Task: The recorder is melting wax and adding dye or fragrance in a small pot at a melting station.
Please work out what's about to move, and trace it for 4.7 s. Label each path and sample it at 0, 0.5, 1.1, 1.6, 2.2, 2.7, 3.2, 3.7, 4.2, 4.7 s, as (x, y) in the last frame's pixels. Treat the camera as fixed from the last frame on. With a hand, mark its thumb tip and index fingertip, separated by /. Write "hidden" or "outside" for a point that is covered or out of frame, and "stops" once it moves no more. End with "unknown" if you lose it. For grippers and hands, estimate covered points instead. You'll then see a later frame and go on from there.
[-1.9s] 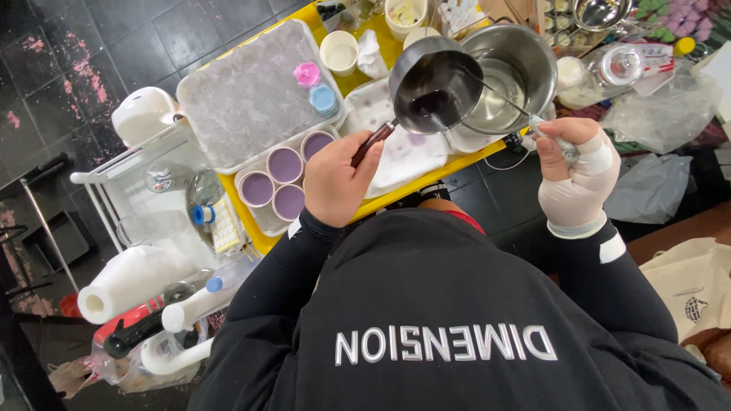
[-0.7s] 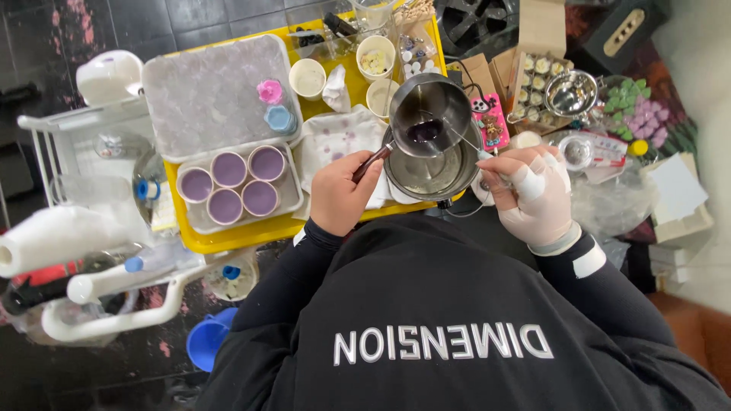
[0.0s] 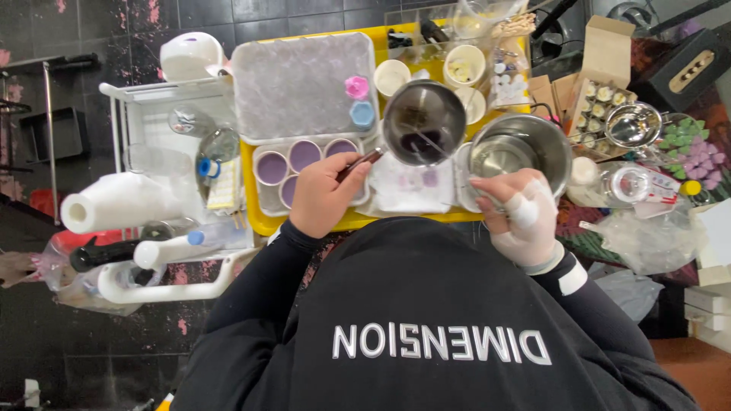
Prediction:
small steel saucepan with brown handle: (423, 123) (328, 81) (307, 69) (309, 72) (315, 75) stops
thin metal stirring spoon with pale handle: (455, 162) (364, 109) (335, 85) (333, 95) (339, 96) (343, 99) (341, 102) (340, 106) (339, 106) (345, 97)
left hand: (364, 167)/(365, 161) (288, 131)/(286, 124) (282, 120)/(279, 113) (282, 125)/(278, 113) (285, 127)/(280, 113) stops
right hand: (480, 195)/(477, 183) (381, 143)/(376, 122) (349, 116)/(342, 93) (351, 120)/(342, 102) (356, 125)/(345, 110) (361, 124)/(345, 109) (361, 126)/(346, 111) (359, 129)/(351, 118) (360, 124)/(349, 117) (361, 120)/(349, 109)

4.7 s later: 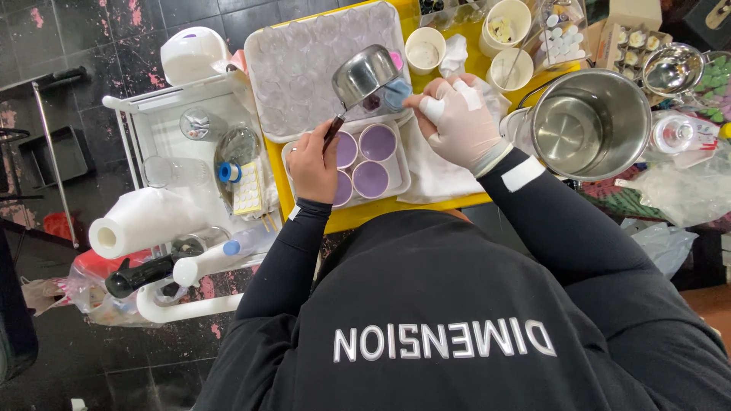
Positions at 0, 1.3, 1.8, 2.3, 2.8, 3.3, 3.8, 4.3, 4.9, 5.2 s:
thin metal stirring spoon with pale handle: (402, 95) (401, 92) (408, 102) (403, 96) (405, 107) (402, 112) (406, 96) stops
right hand: (422, 117)/(408, 108) (413, 114)/(405, 105) (429, 119)/(421, 114) (418, 112)/(413, 105) (418, 123)/(414, 116) (418, 129)/(412, 124) (419, 105)/(415, 99) (417, 113)/(413, 105) stops

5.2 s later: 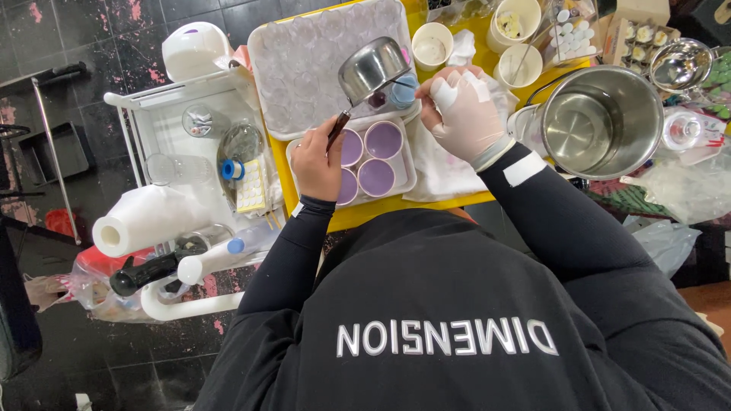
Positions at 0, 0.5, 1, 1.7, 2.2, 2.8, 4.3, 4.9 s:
small steel saucepan with brown handle: (372, 72) (373, 74) (371, 73) (370, 72) (370, 74) (372, 74) (374, 69) (416, 78)
thin metal stirring spoon with pale handle: (410, 87) (411, 101) (404, 97) (422, 93) (418, 99) (421, 102) (418, 86) (433, 146)
left hand: (341, 134)/(335, 119) (341, 135)/(336, 118) (341, 134)/(336, 119) (341, 135)/(334, 120) (341, 136)/(335, 120) (342, 134)/(335, 119) (343, 135)/(336, 120) (370, 149)/(363, 131)
right hand: (426, 105)/(424, 99) (426, 117)/(425, 112) (421, 119)/(415, 109) (441, 100)/(438, 96) (447, 109)/(442, 107) (445, 116)/(440, 114) (443, 99)/(436, 91) (473, 187)/(451, 184)

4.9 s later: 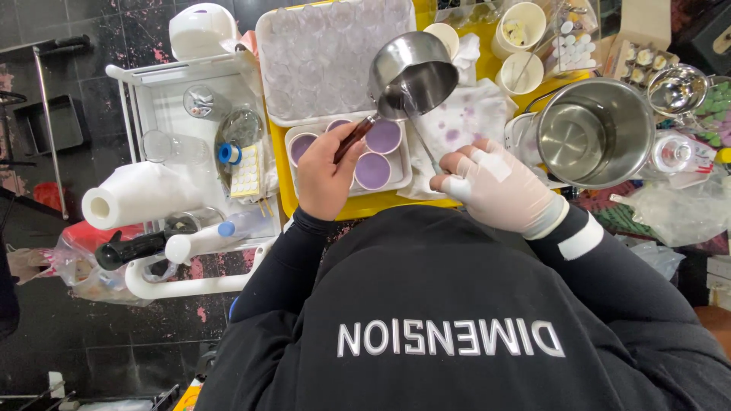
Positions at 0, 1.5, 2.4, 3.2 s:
small steel saucepan with brown handle: (411, 76) (434, 70) (373, 59) (375, 60)
thin metal stirring spoon with pale handle: (424, 145) (491, 106) (457, 81) (416, 84)
left hand: (361, 143)/(356, 124) (390, 147)/(382, 126) (344, 132)/(333, 115) (343, 120)/(337, 104)
right hand: (459, 188)/(438, 184) (514, 126)/(515, 122) (466, 84)/(463, 80) (427, 97)/(427, 93)

